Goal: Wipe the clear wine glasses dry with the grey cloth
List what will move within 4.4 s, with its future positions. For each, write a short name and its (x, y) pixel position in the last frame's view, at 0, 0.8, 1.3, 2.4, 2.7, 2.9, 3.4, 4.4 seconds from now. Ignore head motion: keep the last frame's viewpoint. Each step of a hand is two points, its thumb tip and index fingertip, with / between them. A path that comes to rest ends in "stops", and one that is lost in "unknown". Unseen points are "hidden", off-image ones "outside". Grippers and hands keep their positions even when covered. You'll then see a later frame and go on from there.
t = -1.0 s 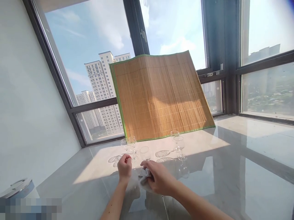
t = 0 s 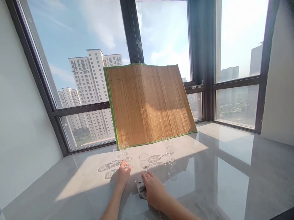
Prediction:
grey cloth: (142, 188) (169, 174) (169, 175) (145, 160) (150, 158) (143, 164) (150, 156) (145, 159)
clear wine glass: (145, 163) (176, 160) stops
clear wine glass: (124, 156) (124, 159) (125, 158) (141, 167) (137, 158) (137, 159) (141, 164) (135, 159)
left hand: (129, 167)/(125, 160) (130, 167)/(127, 162) (130, 167)/(129, 163) (133, 169)/(136, 171) (134, 165)/(135, 169) stops
right hand: (149, 193)/(141, 175) (177, 177)/(171, 164) (177, 178)/(171, 165) (148, 162)/(147, 152) (151, 160)/(153, 152) (146, 164)/(147, 155) (151, 157)/(154, 150) (144, 161)/(148, 152)

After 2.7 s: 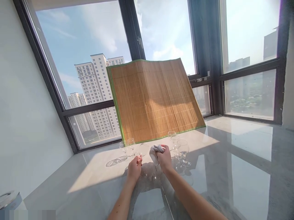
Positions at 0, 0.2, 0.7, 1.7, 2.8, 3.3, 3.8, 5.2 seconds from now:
grey cloth: (156, 152) (150, 157) (156, 150) (151, 153) (153, 154) (150, 152) (144, 160) (142, 172)
clear wine glass: (143, 152) (143, 152) (147, 157) (141, 153) (143, 153) (147, 157) (141, 165) (143, 153)
left hand: (141, 159)/(142, 163) (140, 158)/(141, 163) (140, 162)/(143, 163) (139, 159)/(141, 162) (140, 159)/(142, 162) (145, 160)/(142, 167) (144, 163)/(142, 166) (129, 157)/(125, 150)
right hand: (157, 153)/(159, 146) (152, 158)/(153, 149) (157, 151)/(160, 144) (150, 154)/(154, 146) (154, 156)/(156, 147) (151, 154)/(154, 144) (145, 163)/(145, 153) (147, 173)/(144, 168)

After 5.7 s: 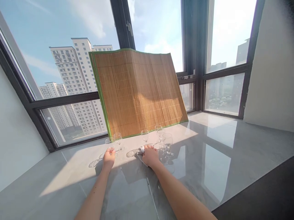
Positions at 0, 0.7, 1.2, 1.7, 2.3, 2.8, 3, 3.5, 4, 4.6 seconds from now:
grey cloth: (142, 152) (143, 151) (137, 156) (138, 155) (134, 150) (135, 148) (141, 146) stops
clear wine glass: (109, 144) (124, 146) (126, 147) (125, 148) (129, 149) (136, 156) (139, 164) (133, 148) stops
left hand: (114, 151)/(114, 149) (127, 153)/(127, 153) (126, 154)/(125, 160) (126, 154)/(123, 161) (126, 158)/(127, 160) (129, 161)/(133, 163) (130, 163)/(135, 163) (130, 155)/(131, 156) (130, 156)/(130, 161) (129, 155)/(130, 161)
right hand: (145, 154)/(143, 149) (148, 152)/(146, 148) (137, 164)/(138, 149) (145, 158)/(139, 145) (138, 153)/(138, 138) (141, 151)/(136, 138) (144, 149)/(142, 138) stops

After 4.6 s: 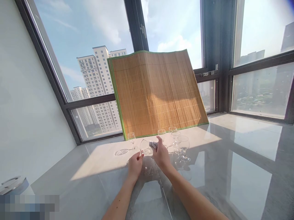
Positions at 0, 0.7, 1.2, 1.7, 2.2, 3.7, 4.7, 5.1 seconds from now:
grey cloth: (153, 145) (156, 144) (154, 143) (152, 153) (154, 143) (138, 169) (153, 159) (156, 158)
clear wine glass: (146, 148) (147, 150) (144, 148) (147, 165) (138, 147) (139, 147) (160, 141) (163, 141)
clear wine glass: (132, 139) (132, 139) (132, 139) (132, 139) (132, 139) (132, 139) (133, 145) (133, 148)
left hand: (142, 154)/(143, 160) (141, 157)/(143, 159) (141, 155)/(142, 160) (136, 159)/(142, 156) (139, 154)/(140, 156) (133, 153)/(136, 147) (136, 157)/(139, 159) (139, 157)/(140, 163)
right hand: (156, 149)/(156, 137) (158, 147)/(158, 138) (153, 146)/(156, 138) (154, 156)/(152, 147) (153, 146)/(156, 138) (143, 173)/(139, 165) (154, 162)/(153, 151) (158, 158)/(158, 149)

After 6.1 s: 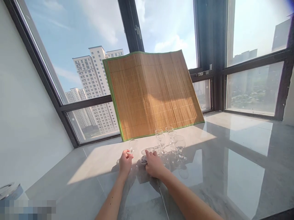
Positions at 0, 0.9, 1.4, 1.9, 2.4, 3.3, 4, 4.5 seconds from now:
grey cloth: (144, 160) (143, 150) (148, 149) (146, 151) (146, 148) (143, 152) (180, 127) (190, 132)
clear wine glass: (133, 147) (141, 157) (142, 152) (134, 144) (141, 154) (131, 151) (140, 151) (157, 154)
left hand: (132, 154)/(130, 152) (133, 158)/(138, 158) (134, 155)/(137, 153) (133, 150)/(135, 155) (132, 155)/(135, 158) (131, 156)/(133, 157) (152, 160)/(151, 162) (166, 166)/(162, 163)
right hand: (149, 165)/(145, 152) (148, 153)/(145, 142) (154, 153)/(150, 142) (150, 154)/(150, 143) (151, 152)/(148, 141) (145, 152)/(147, 143) (180, 130)/(190, 121) (192, 134)/(194, 126)

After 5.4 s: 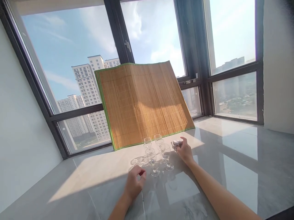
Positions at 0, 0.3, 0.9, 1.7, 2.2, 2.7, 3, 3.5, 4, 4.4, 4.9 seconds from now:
clear wine glass: (149, 150) (149, 150) (149, 150) (149, 150) (149, 150) (149, 150) (149, 150) (149, 150) (149, 151) (119, 158) (119, 160)
clear wine glass: (153, 162) (153, 162) (150, 160) (131, 154) (119, 154) (118, 157) (119, 151) stops
left hand: (146, 172)/(147, 174) (157, 187)/(158, 172) (159, 189)/(160, 173) (138, 164)/(139, 161) (125, 164)/(126, 162) (125, 168)/(127, 166) unknown

